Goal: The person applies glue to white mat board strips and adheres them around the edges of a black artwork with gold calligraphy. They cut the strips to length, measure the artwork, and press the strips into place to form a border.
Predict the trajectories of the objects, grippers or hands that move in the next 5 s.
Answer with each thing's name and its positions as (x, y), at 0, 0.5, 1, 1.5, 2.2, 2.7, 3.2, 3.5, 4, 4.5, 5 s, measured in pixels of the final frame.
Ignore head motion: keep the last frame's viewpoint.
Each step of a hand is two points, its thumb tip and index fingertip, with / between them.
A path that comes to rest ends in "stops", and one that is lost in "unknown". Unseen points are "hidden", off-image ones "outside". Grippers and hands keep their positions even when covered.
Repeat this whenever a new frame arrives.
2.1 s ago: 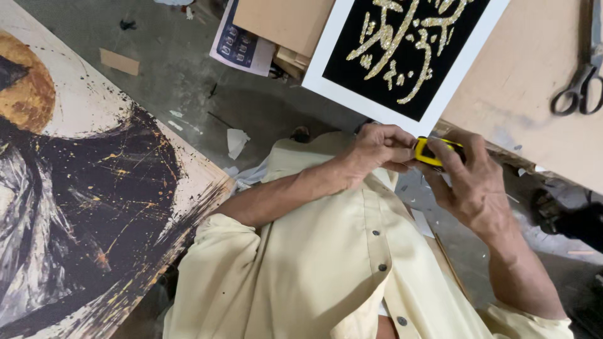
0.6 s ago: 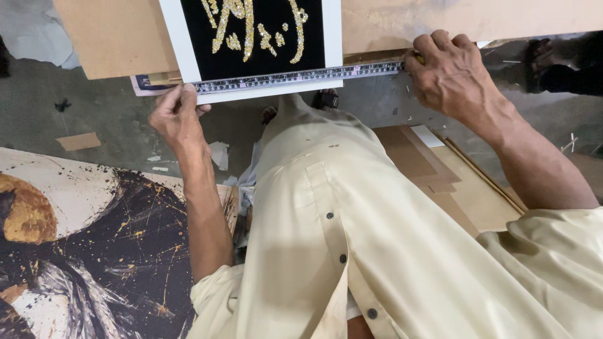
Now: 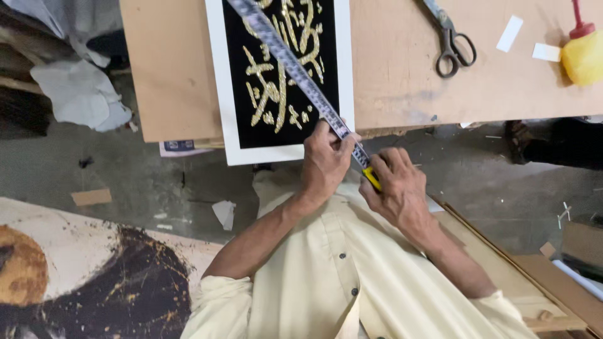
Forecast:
yellow and black tape measure: (375, 176) (359, 240) (361, 233) (357, 233) (349, 233) (391, 187) (426, 105) (445, 60) stops
black artwork with gold calligraphy and white border: (280, 47) (280, 47) (280, 47) (280, 47) (280, 47) (280, 47) (280, 47) (273, 27) (277, 70) (279, 73) (282, 68)
left hand: (356, 136)/(346, 131) (372, 49)/(346, 1) (330, 175)/(338, 125) (301, 151)/(331, 124) (306, 148)/(324, 121) (305, 173)/(295, 116) (242, 119)/(211, 80) (215, 61)/(199, 42) (236, 159)/(227, 146) (238, 164)/(236, 159) (217, 150)/(212, 144)
right hand: (367, 182)/(373, 161) (354, 240)/(370, 227) (354, 234)/(371, 225) (350, 234)/(365, 223) (343, 236)/(355, 227) (381, 187)/(426, 165) unknown

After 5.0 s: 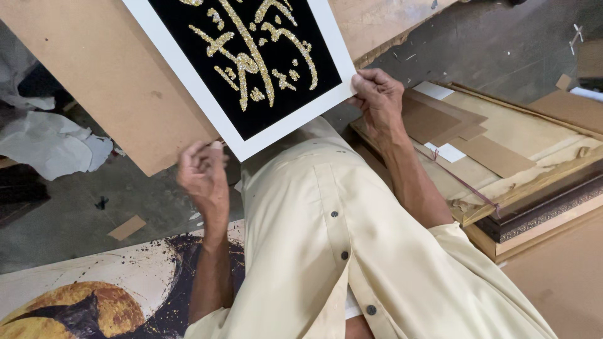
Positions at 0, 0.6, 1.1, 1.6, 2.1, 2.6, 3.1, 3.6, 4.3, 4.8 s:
black artwork with gold calligraphy and white border: (240, 28) (231, 21) outside outside outside outside outside outside (258, 34) (288, 50)
left hand: (214, 147)/(207, 143) (159, 31)/(135, 23) outside outside outside outside outside outside outside outside
right hand: (359, 75)/(354, 72) (358, 74)/(351, 74) (357, 86)/(343, 83) (331, 92)/(322, 92) (342, 93)/(333, 94) (334, 86)/(336, 80) (318, 94)/(317, 83) (347, 82)/(322, 7) (321, 100)/(317, 81) (330, 119)/(327, 92)

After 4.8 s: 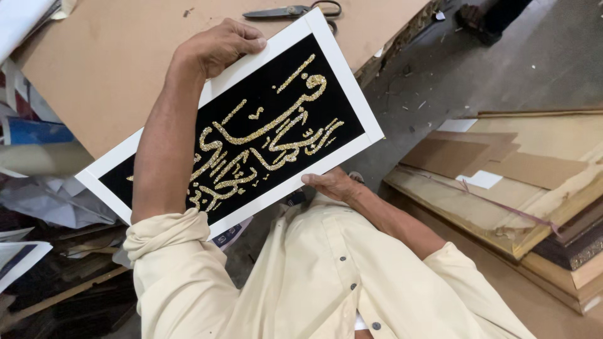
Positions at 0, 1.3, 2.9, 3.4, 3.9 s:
black artwork with gold calligraphy and white border: (240, 139) (259, 138) (397, 176) (278, 156) (246, 69)
left hand: (265, 44)/(269, 50) (234, 145)/(205, 115) unknown
right hand: (304, 178)/(299, 159) (324, 175)/(319, 158) (462, 236)/(469, 207) (350, 150)/(358, 145) (318, 41)/(320, 38)

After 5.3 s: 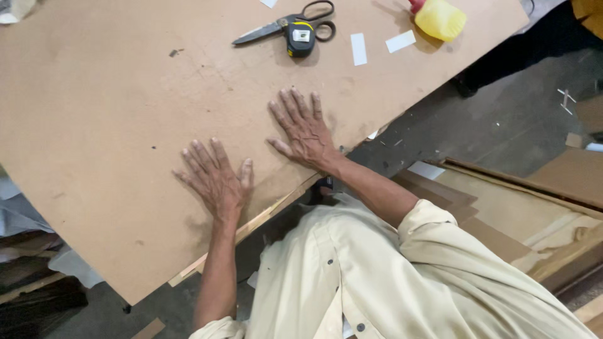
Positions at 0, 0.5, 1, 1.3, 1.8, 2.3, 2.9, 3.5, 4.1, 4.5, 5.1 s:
small white mat board strip: (400, 41) (390, 57) (381, 61) (372, 55) (352, 44) (331, 76) (351, 65) (344, 106) (363, 79) stops
small white mat board strip: (358, 49) (358, 49) (358, 49) (356, 54) (351, 53) (334, 77) (354, 65) (343, 106) (356, 81) stops
longer white mat board strip: (269, 3) (269, 3) (269, 3) outside (328, 19) (301, 62) (320, 70) (312, 100) (345, 73) stops
left hand: (248, 167)/(212, 144) (267, 59)/(255, 41) (272, 8)/outside (273, 4)/outside (318, 32)/(312, 26) (314, 78)/(317, 72) (330, 91)/(301, 84) (313, 114)/(307, 111) outside (598, 215)/outside (497, 249)/outside
right hand: (271, 143)/(273, 105) (403, 65)/(393, 48) (385, 74)/(390, 60) (351, 70)/(362, 59) (349, 56)/(357, 51) (333, 74)/(334, 72) (348, 63)/(352, 65) (343, 108)/(345, 108) (357, 101)/(374, 60) (368, 141)/(369, 124) (347, 180)/(340, 168)

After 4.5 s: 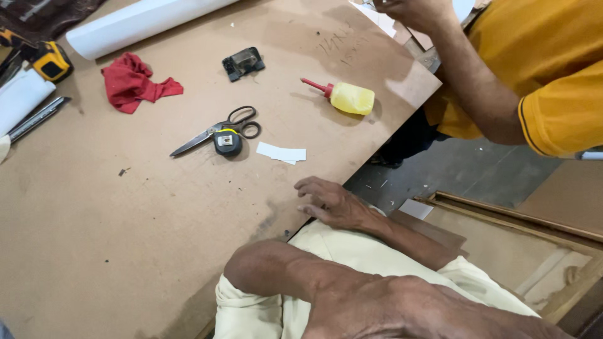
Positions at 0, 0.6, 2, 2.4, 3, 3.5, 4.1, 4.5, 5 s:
left hand: outside/(510, 306) outside (355, 312)/(362, 283) (289, 260)/(292, 250) (144, 231)/(79, 242) (148, 228)/(106, 228) (155, 219)/(112, 223) unknown
right hand: (304, 212)/(302, 196) (290, 253)/(284, 240) (313, 273)/(297, 265) (314, 270)/(302, 258) (303, 276)/(294, 265) (305, 284)/(296, 267) (320, 287)/(309, 268) (334, 279)/(326, 268) (298, 311)/(301, 288)

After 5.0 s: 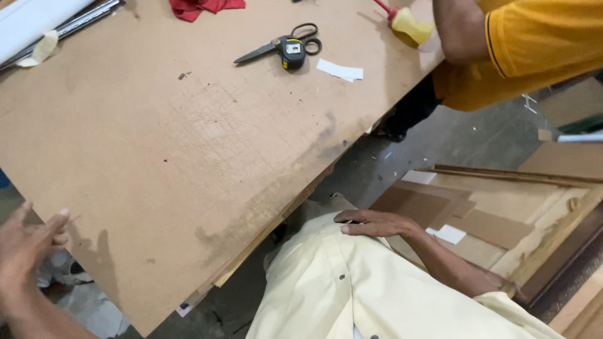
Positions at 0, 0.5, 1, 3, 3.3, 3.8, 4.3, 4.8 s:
left hand: (67, 212)/(43, 207) (53, 194)/(24, 171) outside unknown
right hand: (346, 231)/(340, 219) (331, 255)/(328, 247) (331, 279)/(327, 259) unknown

